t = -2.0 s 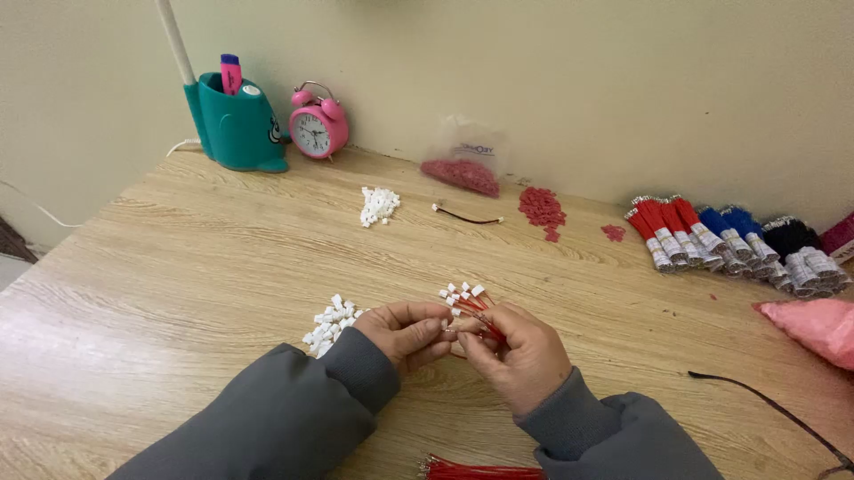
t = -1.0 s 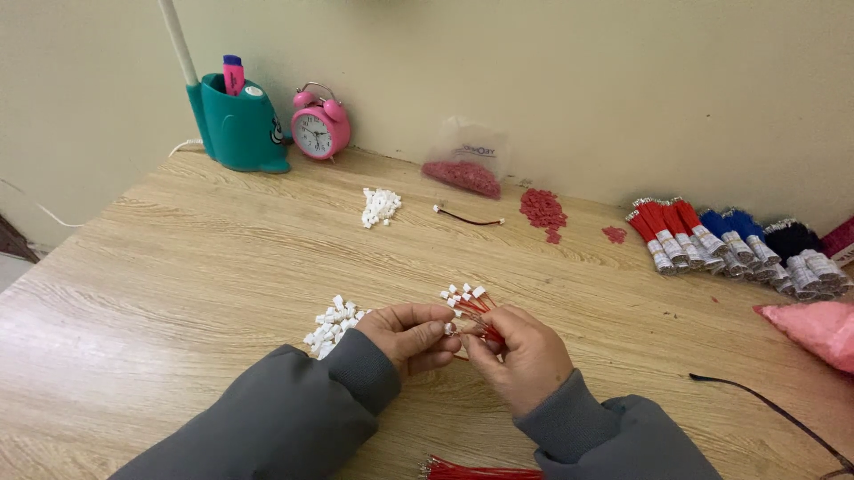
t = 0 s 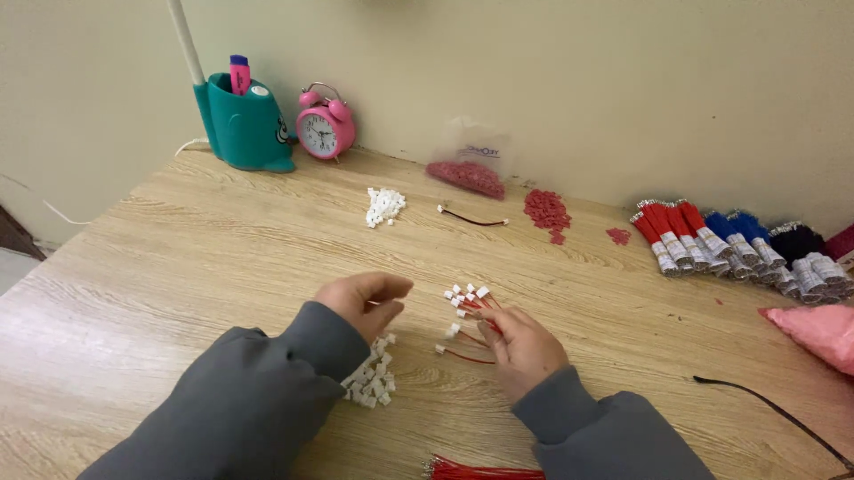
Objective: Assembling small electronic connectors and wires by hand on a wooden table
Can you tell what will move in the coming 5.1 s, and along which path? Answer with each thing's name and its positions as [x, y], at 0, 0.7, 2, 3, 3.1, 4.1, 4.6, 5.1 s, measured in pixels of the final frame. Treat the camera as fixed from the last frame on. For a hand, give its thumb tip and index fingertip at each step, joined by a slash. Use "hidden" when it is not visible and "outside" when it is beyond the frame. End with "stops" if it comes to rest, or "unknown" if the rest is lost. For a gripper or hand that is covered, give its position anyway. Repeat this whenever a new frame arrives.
small bunch of red wires: [488, 324] [470, 342] [472, 338] [490, 336] stops
left hand: [400, 305]/[407, 286] [399, 342]/[396, 340] [447, 338]/[448, 341] [441, 323]/[451, 320] [441, 324]/[451, 319] [439, 326]/[444, 318] [441, 327]/[448, 319] [444, 331]/[448, 324]
right hand: [483, 327]/[478, 315] [464, 352]/[461, 344] [462, 347]/[454, 338] [468, 341]/[470, 342] stops

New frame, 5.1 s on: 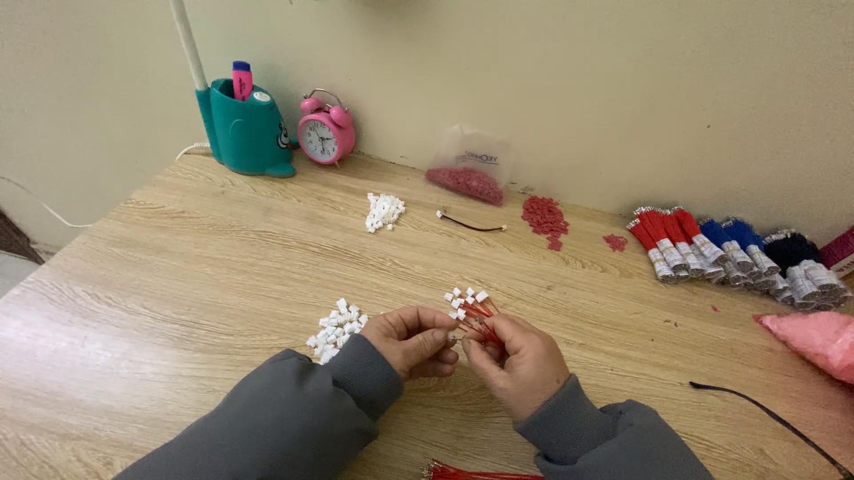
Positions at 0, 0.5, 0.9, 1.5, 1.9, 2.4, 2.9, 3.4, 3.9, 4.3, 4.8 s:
small bunch of red wires: [488, 339] [483, 345] [490, 327] [475, 325] [479, 326] [466, 345] [492, 338] stops
left hand: [443, 334]/[447, 327] [446, 339]/[456, 333] [381, 289]/[390, 278] [388, 315]/[387, 318] [420, 318]/[420, 312] [449, 341]/[453, 343] [434, 321]/[441, 323] [433, 324]/[448, 323] [437, 326]/[448, 327] [438, 322]/[441, 334] [439, 326]/[439, 327]
right hand: [472, 347]/[471, 341] [465, 347]/[472, 353] [484, 331]/[475, 321] [468, 345]/[465, 338] [477, 335]/[469, 330] [459, 357]/[462, 364] [467, 343]/[469, 346] stops

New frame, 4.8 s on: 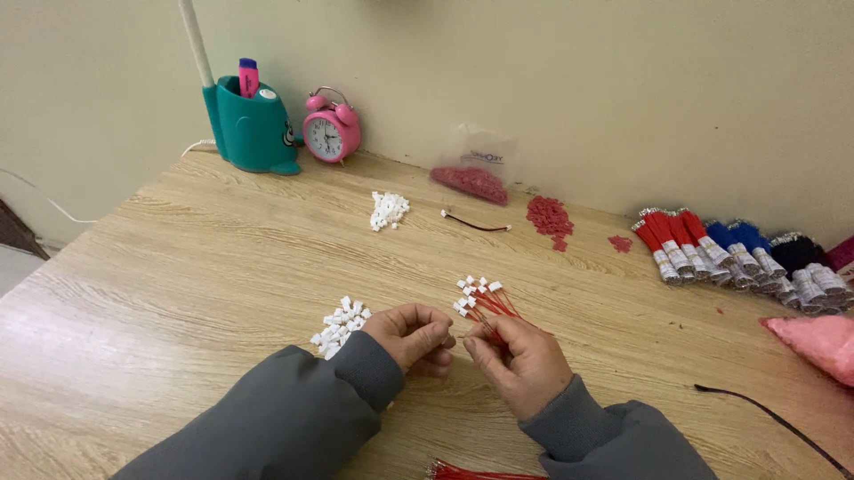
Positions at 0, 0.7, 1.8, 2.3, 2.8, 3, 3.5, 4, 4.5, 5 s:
small bunch of red wires: [495, 337] [492, 338] [484, 347] [483, 343] [501, 319] [505, 315] [488, 328] [480, 331] [472, 345] [488, 340]
left hand: [444, 325]/[443, 326] [442, 328]/[448, 318] [444, 327]/[445, 319] [448, 329]/[447, 323] [403, 337]/[398, 322] [400, 338]/[390, 336] [392, 351]/[387, 343] [418, 329]/[434, 320] [453, 351]/[451, 350] [443, 341]/[453, 334]
right hand: [470, 343]/[472, 344] [470, 345]/[468, 340] [468, 348]/[477, 353] [465, 346]/[465, 339] [493, 323]/[486, 310] [495, 322]/[489, 301] [479, 337]/[476, 334] [474, 341]/[472, 337] [463, 354]/[466, 354] [471, 345]/[471, 347]

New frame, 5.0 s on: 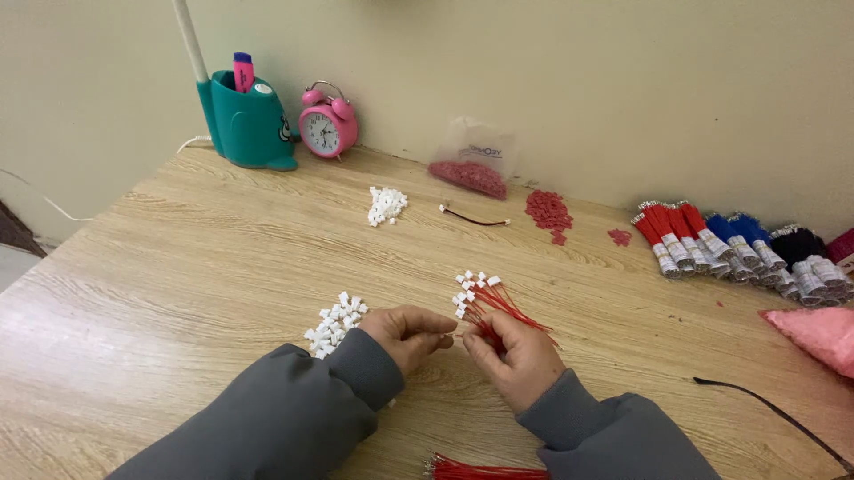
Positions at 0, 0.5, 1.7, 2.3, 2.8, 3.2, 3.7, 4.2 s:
small bunch of red wires: [487, 335] [490, 336] [477, 340] [488, 321] [516, 299] [484, 330] [501, 343] [514, 337]
white plastic connector: hidden [443, 333] [451, 334] [459, 317] [453, 333] hidden hidden hidden
left hand: [442, 336]/[452, 329] [443, 343]/[450, 317] [447, 336]/[446, 321] [403, 328]/[412, 309] [399, 400]/[404, 376] [399, 388]/[407, 368] [412, 346]/[421, 341] [455, 330]/[465, 325]
right hand: [470, 340]/[470, 341] [468, 342]/[467, 345] [462, 342]/[465, 343] [481, 327]/[473, 316] [506, 307]/[497, 289] [479, 335]/[485, 344] [484, 344]/[484, 343] [496, 339]/[494, 346]

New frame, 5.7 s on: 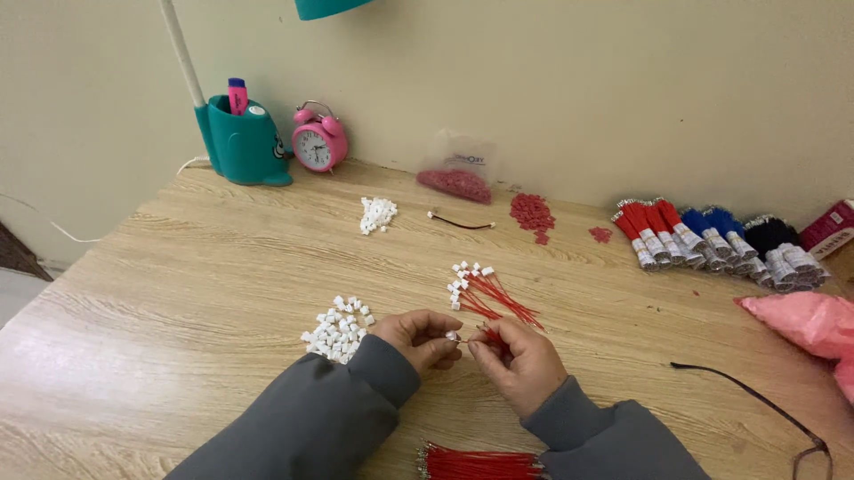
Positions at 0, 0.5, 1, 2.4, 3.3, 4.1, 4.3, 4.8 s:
small bunch of red wires: [494, 339] [493, 341] [491, 346] [501, 326] [485, 325] [470, 343] [471, 342] [492, 341]
left hand: [454, 343]/[457, 328] [453, 346]/[459, 331] [455, 346]/[463, 333] [388, 412]/[391, 375] [442, 342]/[455, 337] [455, 344]/[459, 339] [454, 343]/[456, 342] [444, 340]/[450, 320]
right hand: [475, 344]/[474, 346] [476, 347]/[477, 343] [476, 349]/[472, 347] [489, 334]/[491, 326] [481, 331]/[477, 328] [466, 353]/[462, 366] [467, 352]/[459, 360] [470, 348]/[472, 347]

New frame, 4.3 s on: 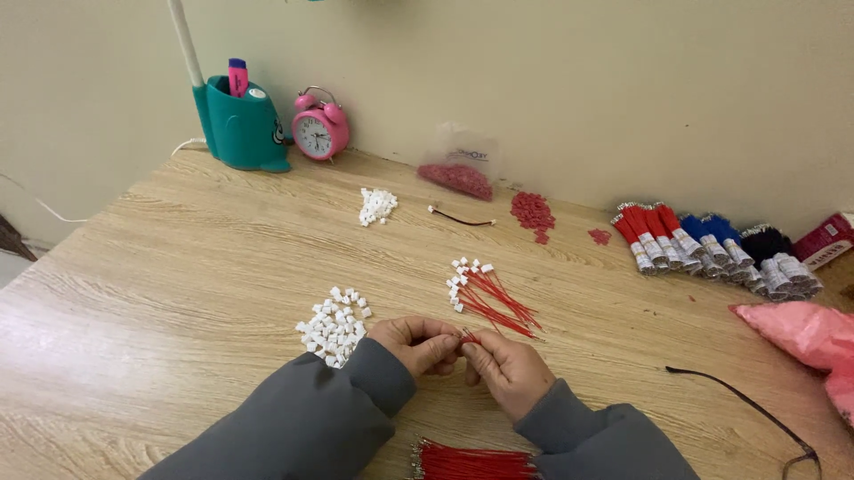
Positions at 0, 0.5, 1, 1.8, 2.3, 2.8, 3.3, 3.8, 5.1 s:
small bunch of red wires: [470, 339] [492, 338] [490, 340] [493, 336] [491, 338] [492, 338] [480, 342] [489, 326] [482, 338]
white plastic connector: hidden [443, 331] [446, 331] [449, 331] [453, 332] [454, 333] [457, 337] [448, 328] [453, 311]
left hand: [452, 339]/[454, 338] [442, 335]/[449, 316] [447, 326]/[454, 327] [442, 335]/[450, 315] [443, 335]/[452, 319] [444, 336]/[453, 322] [448, 339]/[452, 328] [378, 302]/[387, 288] [385, 365]/[386, 359]
right hand: [467, 348]/[458, 356] [470, 344]/[472, 344] [468, 345]/[470, 347] [471, 344]/[473, 344] [471, 344]/[471, 342] [472, 344]/[473, 341] [467, 347]/[464, 340] [486, 327]/[475, 317] [473, 342]/[471, 336]

